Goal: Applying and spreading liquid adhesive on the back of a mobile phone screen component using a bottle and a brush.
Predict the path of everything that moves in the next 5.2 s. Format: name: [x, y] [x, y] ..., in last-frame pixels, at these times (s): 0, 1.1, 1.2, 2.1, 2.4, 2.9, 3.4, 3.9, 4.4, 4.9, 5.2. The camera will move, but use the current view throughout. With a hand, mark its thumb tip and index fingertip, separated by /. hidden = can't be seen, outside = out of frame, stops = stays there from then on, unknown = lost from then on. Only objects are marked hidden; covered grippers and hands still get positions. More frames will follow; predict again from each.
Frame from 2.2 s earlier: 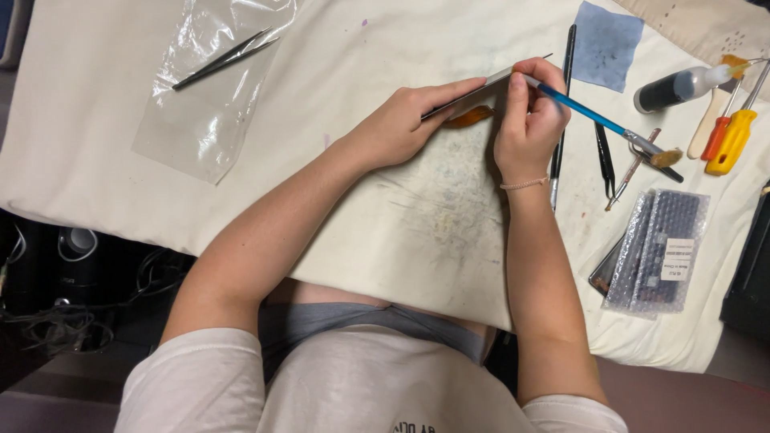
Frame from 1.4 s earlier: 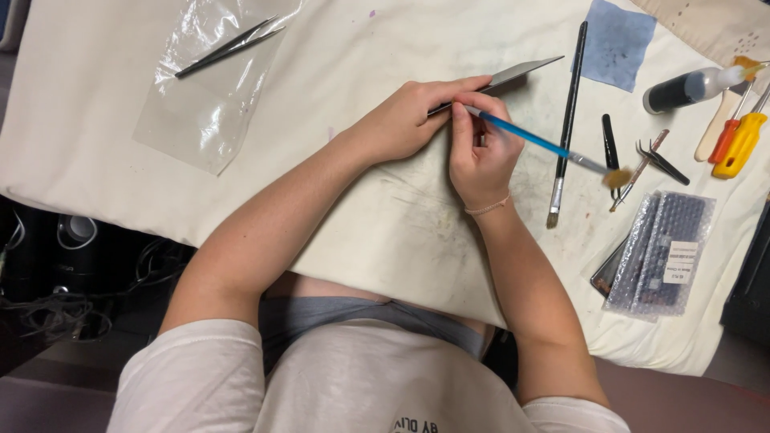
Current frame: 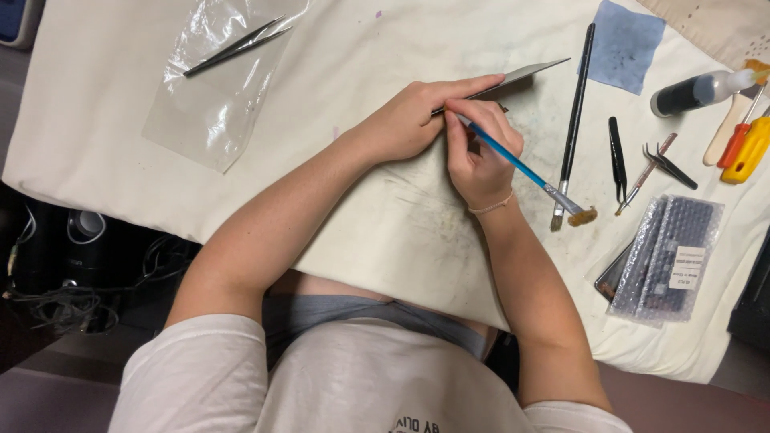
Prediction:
blue-handled brush: [521, 166] [592, 131] [589, 133] [658, 108] [667, 96] [657, 110] [614, 120] [578, 139] [561, 145] [533, 157] [481, 187]
left hand: [439, 117]/[501, 81] [469, 103]/[502, 76] [469, 104]/[501, 77] [464, 107]/[502, 80] [461, 108]/[502, 80] [464, 106]/[501, 78] [463, 104]/[498, 73] [467, 120]/[500, 74] [442, 111]/[495, 81] [453, 104]/[492, 78] [421, 121]/[493, 80]
right hand: [454, 110]/[450, 104] [518, 83]/[512, 78] [518, 85]/[510, 80] [576, 62]/[571, 60] [578, 60]/[571, 60] [573, 63]/[569, 60] [539, 75]/[532, 68] [507, 88]/[502, 81] [487, 96]/[486, 89] [462, 104]/[461, 96] [437, 114]/[432, 108]

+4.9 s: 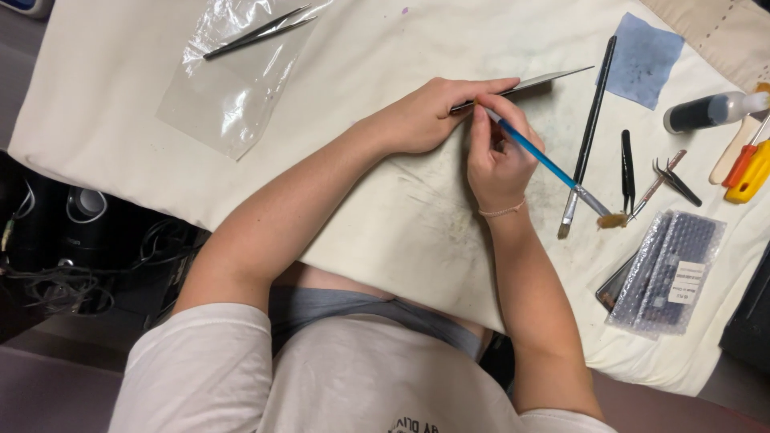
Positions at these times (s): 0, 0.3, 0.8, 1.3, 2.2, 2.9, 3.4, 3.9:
blue-handled brush: [551, 165] [496, 191] [529, 173] [546, 172] [636, 142] [670, 123] [637, 141] [576, 161]
left hand: [473, 107]/[515, 83] [440, 121]/[516, 85] [453, 115]/[522, 87] [481, 102]/[521, 83] [462, 107]/[521, 86] [454, 110]/[521, 87] [459, 109]/[523, 87] [462, 113]/[526, 88]
right hand: [483, 107]/[483, 99] [458, 115]/[454, 109] [470, 113]/[465, 105] [502, 101]/[500, 90] [592, 77]/[592, 71] [600, 70]/[598, 69] [573, 81]/[569, 79] [517, 98]/[513, 92]

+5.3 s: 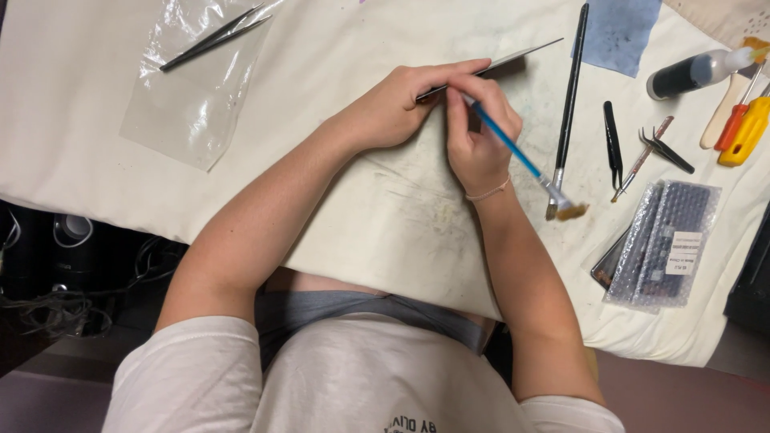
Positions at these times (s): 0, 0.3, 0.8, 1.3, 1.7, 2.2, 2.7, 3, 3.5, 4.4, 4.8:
phone screen component: [490, 67] [479, 74] [489, 68] [490, 69] [488, 71] [489, 68] [482, 73] [499, 48] [546, 26] [545, 50] [528, 59]
blue-handled brush: [519, 153] [559, 127] [650, 89] [651, 73] [636, 94] [548, 130] [479, 162] [652, 160] [705, 82] [738, 93] [671, 137]
left hand: [439, 97]/[487, 65] [438, 94]/[485, 60] [434, 92]/[489, 61] [430, 95]/[488, 63] [428, 97]/[487, 65] [428, 103]/[485, 66] [418, 106]/[450, 89] [493, 51]/[490, 42] [518, 52]/outside [559, 53]/[598, 14] [531, 66]/[594, 23]
right hand: [458, 89]/[453, 83] [490, 72]/[484, 65] [568, 38]/[559, 36] [574, 35]/[562, 35] [549, 48]/[543, 45] [467, 88]/[465, 83] [426, 101]/[419, 93] [557, 63]/[558, 49] [584, 32]/[573, 28] [601, 38]/[585, 39] [560, 56]/[546, 50]

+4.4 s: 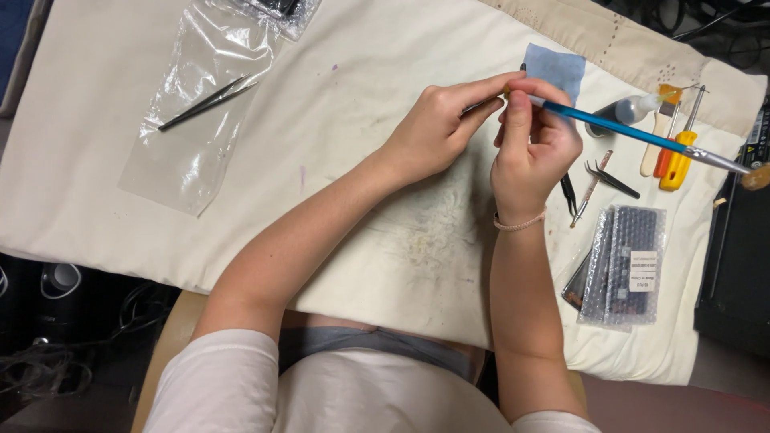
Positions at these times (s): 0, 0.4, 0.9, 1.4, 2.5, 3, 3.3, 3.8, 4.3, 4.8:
phone screen component: [484, 103] [472, 110] [488, 102] [471, 108] [486, 104] [486, 105] [470, 109] [491, 98] stops
blue-handled brush: [632, 132] [586, 169] [563, 188] [592, 168] [654, 112] [654, 103] [611, 144] [566, 163] [542, 160] [549, 162]
left hand: [495, 106]/[521, 75] [476, 116]/[519, 82] [484, 113]/[514, 81] [468, 117]/[515, 78] [498, 112]/[522, 80] [497, 111]/[521, 79] [470, 115]/[517, 81] [494, 109]/[521, 77] [502, 114]/[521, 76] [497, 108]/[519, 72]
right hand: [523, 94]/[512, 94] [491, 108]/[480, 104] [478, 121]/[470, 113] [491, 108]/[481, 103] [555, 84]/[540, 84] [536, 89]/[524, 88] [496, 108]/[488, 99] [480, 107]/[477, 99] [473, 115]/[470, 109] [472, 115]/[466, 108]

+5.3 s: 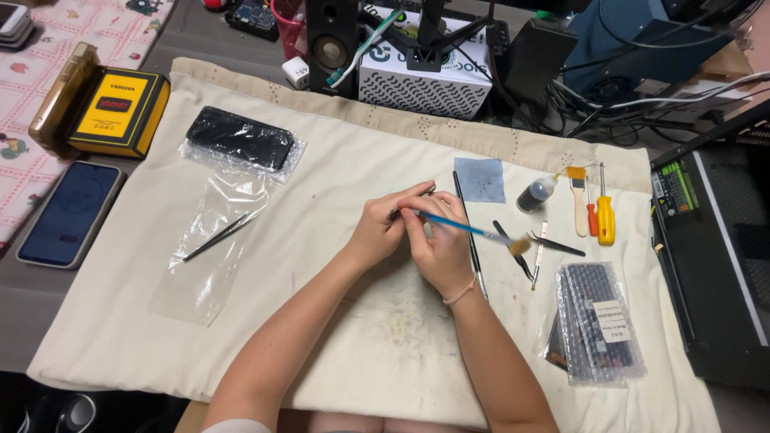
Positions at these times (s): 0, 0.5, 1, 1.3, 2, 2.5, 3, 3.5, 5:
blue-handled brush: [467, 227] [499, 212] [511, 198] [513, 200] [505, 210] [478, 223] [450, 251] [490, 215] [462, 244]
right hand: [405, 210]/[400, 207] [432, 193]/[426, 189] [440, 188]/[432, 188] [443, 187]/[434, 185] [434, 191]/[427, 188] [408, 205]/[401, 202] [389, 216]/[384, 210] [419, 200]/[412, 198] [404, 208]/[399, 200]

